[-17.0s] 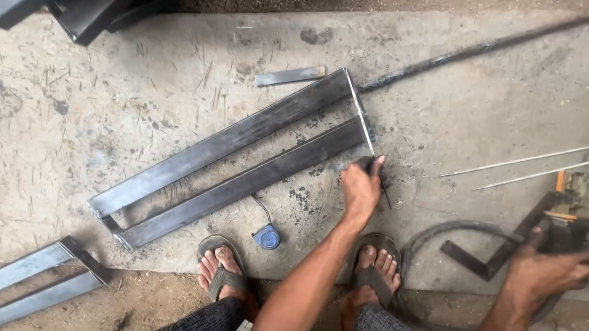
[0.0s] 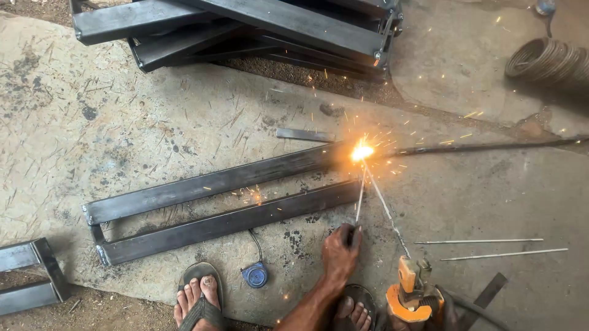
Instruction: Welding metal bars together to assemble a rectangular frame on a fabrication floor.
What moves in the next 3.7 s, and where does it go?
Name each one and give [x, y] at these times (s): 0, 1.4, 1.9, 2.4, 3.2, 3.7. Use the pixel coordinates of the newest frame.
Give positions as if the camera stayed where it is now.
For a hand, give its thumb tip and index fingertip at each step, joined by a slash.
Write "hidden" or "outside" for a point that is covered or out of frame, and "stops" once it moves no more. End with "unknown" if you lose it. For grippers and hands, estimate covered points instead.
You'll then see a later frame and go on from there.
thin metal filler rod: [360, 198] [386, 232] stops
left hand: [359, 228]/[357, 231] [367, 251]/[358, 251] [367, 252]/[359, 251] stops

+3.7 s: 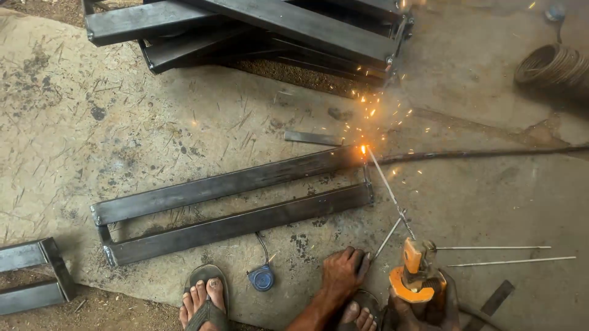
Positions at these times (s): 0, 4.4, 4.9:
long rectangular steel frame: [234, 204] [308, 175] [292, 171]
orange electrode holder with electrode: [414, 273] [525, 328] [501, 271]
thin metal filler rod: [388, 237] [417, 235] [417, 235]
left hand: [369, 258]/[362, 255] [327, 152]/[328, 130] [334, 159]/[314, 131]
right hand: [394, 289]/[432, 270] outside [482, 280]/[515, 270]

